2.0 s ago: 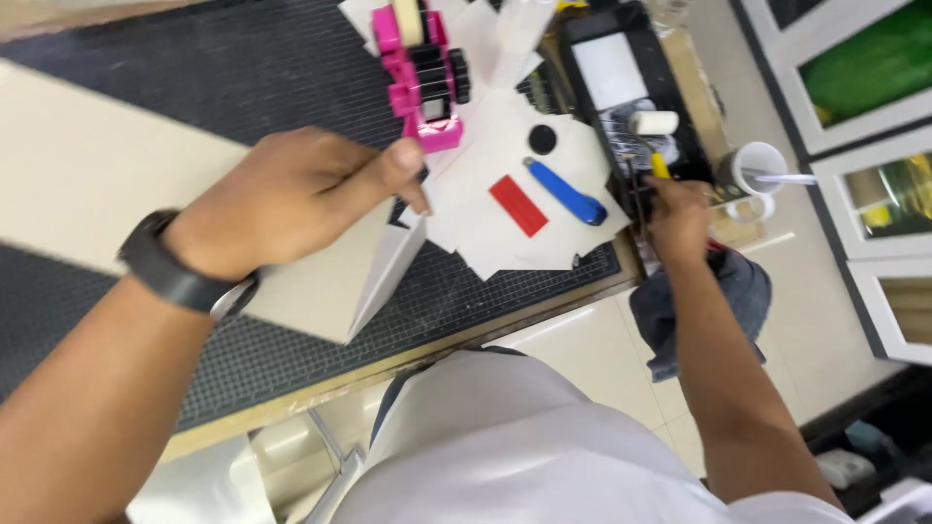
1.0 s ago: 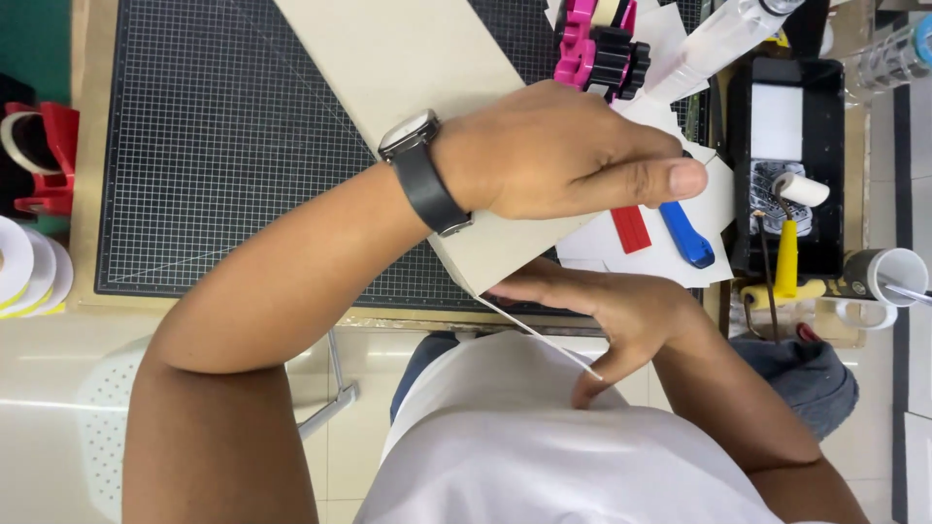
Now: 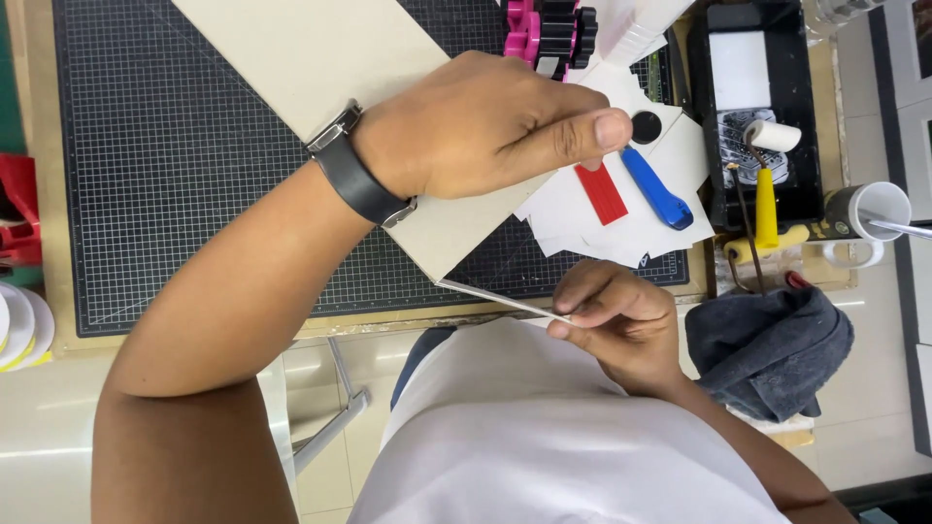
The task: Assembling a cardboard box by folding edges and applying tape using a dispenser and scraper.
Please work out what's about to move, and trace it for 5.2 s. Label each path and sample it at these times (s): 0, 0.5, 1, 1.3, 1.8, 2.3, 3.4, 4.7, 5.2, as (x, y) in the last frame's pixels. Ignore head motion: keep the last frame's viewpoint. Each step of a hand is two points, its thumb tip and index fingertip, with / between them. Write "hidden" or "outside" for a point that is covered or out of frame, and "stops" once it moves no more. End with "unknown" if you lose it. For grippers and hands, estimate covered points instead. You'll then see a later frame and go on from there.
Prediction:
beige cardboard box: (357, 80) (348, 81) (326, 88) (300, 103) (306, 97) (318, 89) (328, 105) (339, 85) (340, 76)
left hand: (608, 132)/(592, 166) (586, 132)/(655, 83) (531, 128)/(617, 96) (522, 143)/(599, 105) (512, 160)/(591, 132) (554, 134)/(582, 58) (388, 245)/(382, 197) (396, 245)/(397, 193) (405, 236)/(409, 187)
right hand: (553, 331)/(584, 326) (523, 237)/(525, 196) (479, 228)/(485, 185) (456, 279)/(445, 248) (449, 253)/(449, 241) (456, 240)/(457, 210) (432, 218)/(418, 186) (440, 216)/(415, 160) (441, 217)/(418, 175)

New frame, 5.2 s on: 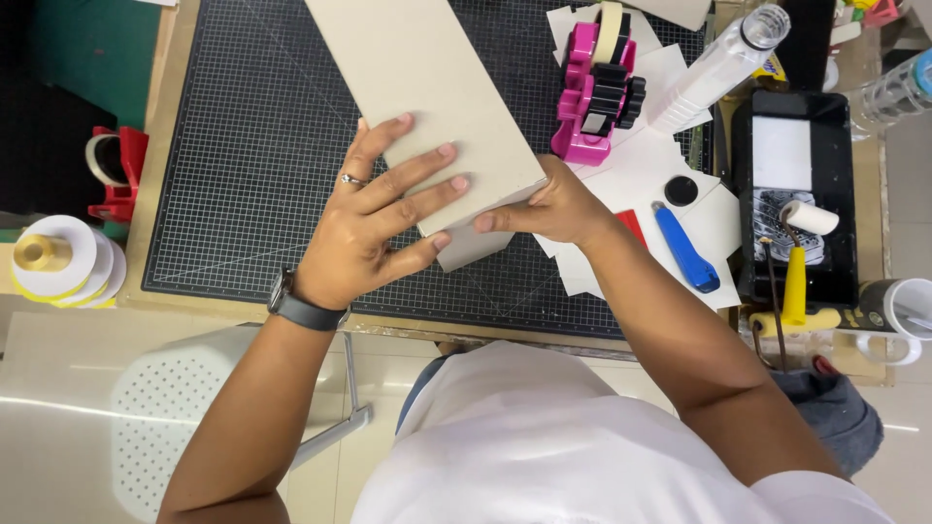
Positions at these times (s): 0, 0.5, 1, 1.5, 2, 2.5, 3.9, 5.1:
right hand: (480, 225)/(467, 186) (539, 193)/(538, 184) (536, 188)/(530, 185) (538, 185)/(529, 185) (539, 184)/(561, 157) (543, 181)/(553, 158) (545, 177)/(545, 165) (550, 167)/(547, 168)

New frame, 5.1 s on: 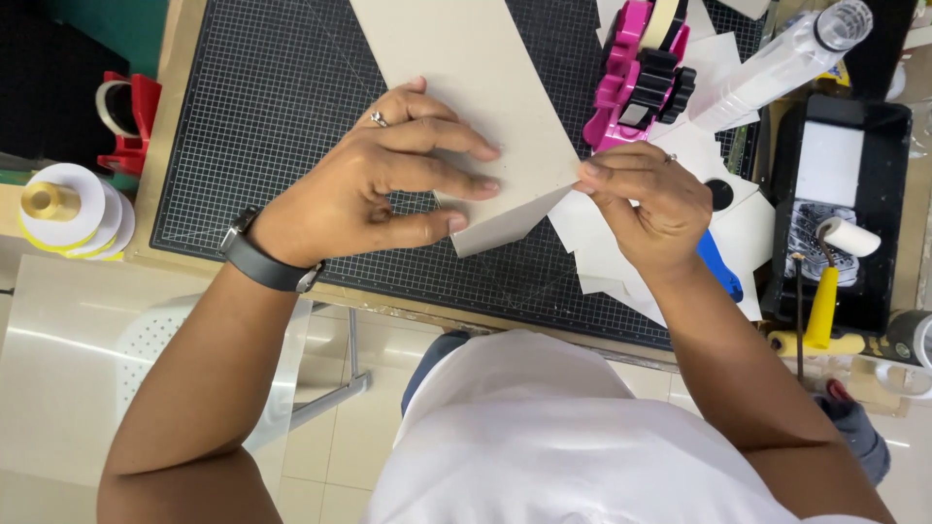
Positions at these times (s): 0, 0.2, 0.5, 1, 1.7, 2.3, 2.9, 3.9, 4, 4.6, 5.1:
beige cardboard box: (466, 87) (461, 80) (455, 56) (448, 40) (432, 36) (404, 52) (410, 55) (429, 70) stops
short piece of masking tape: hidden hidden hidden hidden hidden (643, 90) (496, 236) (464, 228) (465, 229) (467, 230) (467, 237)
left hand: (465, 227)/(489, 203) (461, 228)/(487, 201) (458, 222)/(484, 194) (452, 230)/(481, 204) (449, 222)/(473, 202) (434, 216)/(455, 201) (439, 214)/(465, 199) (444, 203)/(468, 200) (446, 204)/(470, 200) (452, 210)/(467, 207) (481, 206)/(458, 200)
right hand: (589, 169)/(586, 171) (587, 174)/(584, 175) (680, 144)/(728, 86) (706, 67)/(681, 76) (698, 55)/(705, 71) (650, 92)/(652, 94) (522, 275)/(510, 262) (484, 278)/(474, 245) (482, 279)/(472, 248) stops

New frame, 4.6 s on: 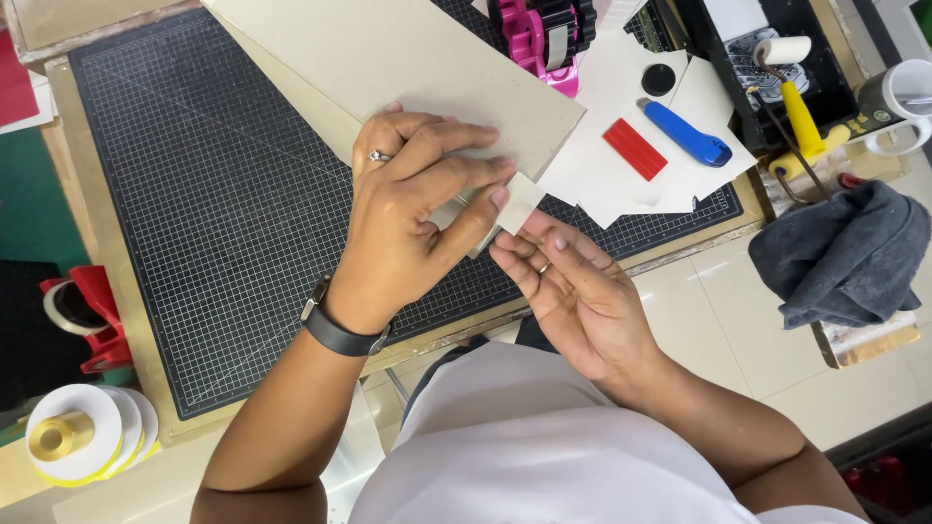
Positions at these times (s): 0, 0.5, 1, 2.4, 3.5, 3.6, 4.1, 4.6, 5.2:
beige cardboard box: (408, 73) (409, 71) (408, 70) (396, 80) (404, 81) (408, 76) (398, 57) (404, 25) (405, 12)
short piece of masking tape: (518, 202) (520, 209) (516, 206) (502, 221) (494, 216) (496, 216) (498, 211) (507, 202) (507, 202)
left hand: (501, 188)/(513, 178) (523, 171)/(499, 177) (518, 179)/(501, 181) (521, 246)/(525, 184) (518, 196)/(518, 186) (519, 199)/(521, 185) (531, 181)/(521, 179) (553, 230)/(521, 145) (506, 143)/(516, 112)
right hand: (554, 241)/(527, 218) (554, 237)/(528, 224) (527, 212)/(526, 226) (525, 214)/(520, 227) (540, 181)/(572, 190) (521, 196)/(563, 189) (581, 165)/(591, 156) outside (566, 1)/(563, 17)

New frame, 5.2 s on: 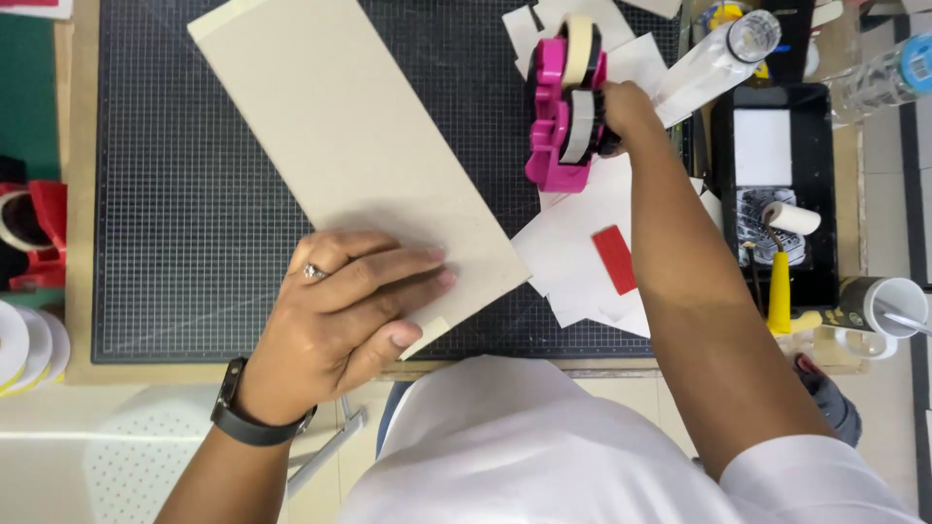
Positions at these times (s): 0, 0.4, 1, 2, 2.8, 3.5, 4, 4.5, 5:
short piece of masking tape: hidden (579, 116) (606, 82) (571, 209) (572, 210) (567, 212) (566, 306) (514, 298) (508, 306)
left hand: (410, 324)/(445, 279) (422, 322)/(449, 278) (489, 263)/(517, 239) (528, 288)/(517, 273) (527, 286)/(511, 268) (488, 291)/(514, 289) (484, 281)/(517, 282) (484, 273)/(516, 264) (496, 296)/(509, 283)
right hand: (600, 100)/(595, 111) (618, 93)/(625, 112) (619, 76)/(619, 100) (522, 285)/(575, 215) (526, 282)/(574, 216) (525, 286)/(571, 215) (566, 321)/(592, 277) (534, 403)/(520, 311) (531, 400)/(518, 312)

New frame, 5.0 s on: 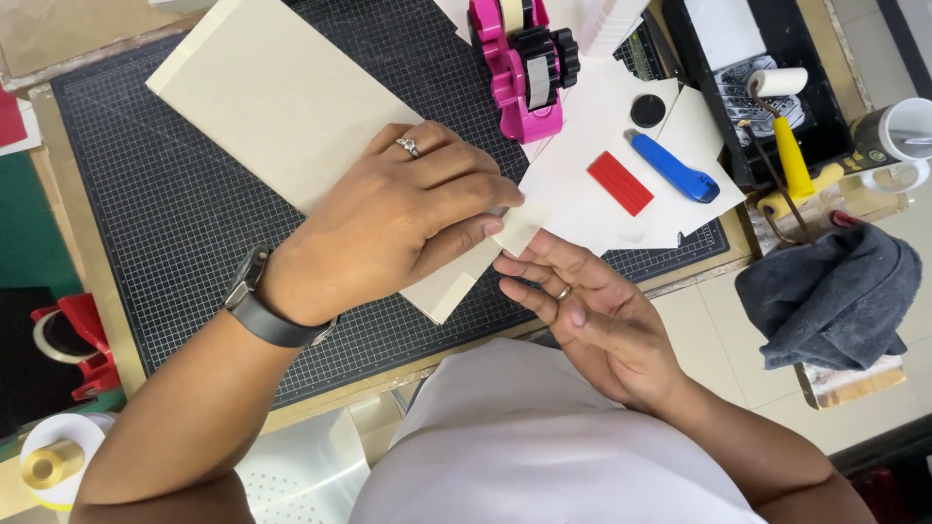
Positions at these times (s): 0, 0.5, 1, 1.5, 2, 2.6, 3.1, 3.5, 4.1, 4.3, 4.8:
beige cardboard box: (323, 150) (330, 147) (327, 146) (323, 151) (329, 162) (341, 152) (322, 125) (313, 116) (316, 127) (318, 117) (335, 151)
left hand: (501, 220)/(510, 205) (501, 226)/(512, 210) (503, 225)/(493, 228) (525, 246)/(519, 204) (505, 216)/(498, 230) (549, 236)/(515, 205) (501, 193)/(509, 184) (501, 167)/(505, 172) (501, 157)/(496, 175) (494, 156)/(499, 162) (487, 199)/(511, 203)
right hand: (569, 309)/(530, 238) (571, 308)/(532, 240) (540, 233)/(533, 242) (526, 238)/(531, 241) (537, 228)/(551, 190) (533, 216)/(518, 224) outside outside outside outside (549, 72)/(556, 73)

